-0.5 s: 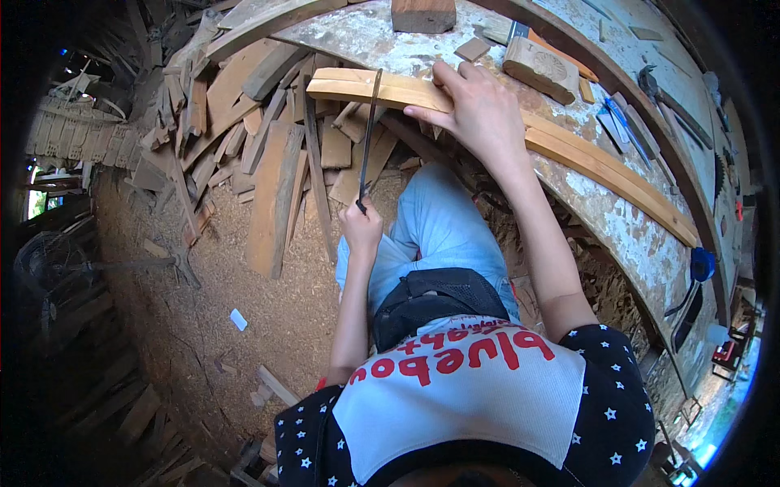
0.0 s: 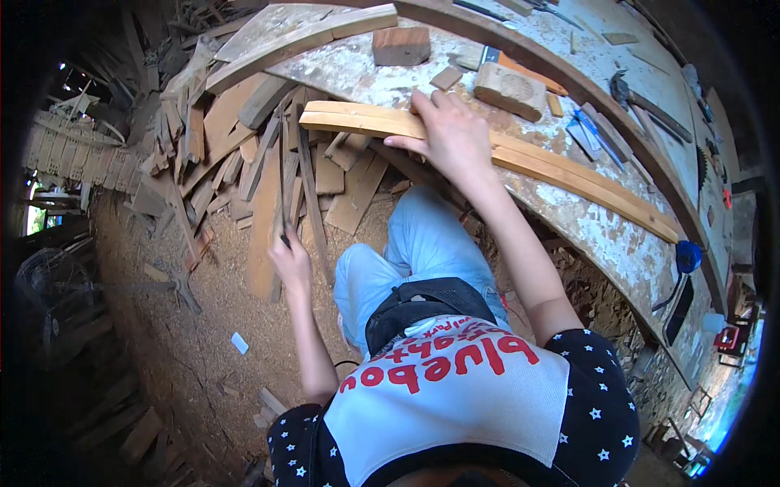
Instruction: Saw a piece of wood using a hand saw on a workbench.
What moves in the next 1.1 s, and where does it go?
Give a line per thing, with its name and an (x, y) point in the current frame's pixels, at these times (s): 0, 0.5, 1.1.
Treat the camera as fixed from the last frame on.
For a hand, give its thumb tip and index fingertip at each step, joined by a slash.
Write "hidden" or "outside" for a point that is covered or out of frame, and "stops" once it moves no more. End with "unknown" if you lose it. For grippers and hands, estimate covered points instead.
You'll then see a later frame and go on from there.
thin hand saw with black handle: (283, 183) (443, 33) (507, 22)
left hand: (291, 223)/(293, 225) (397, 32)/(400, 18) (486, 27)/(493, 17)
right hand: (394, 140)/(422, 100) (542, 176)/(550, 168) (583, 219)/(584, 217)

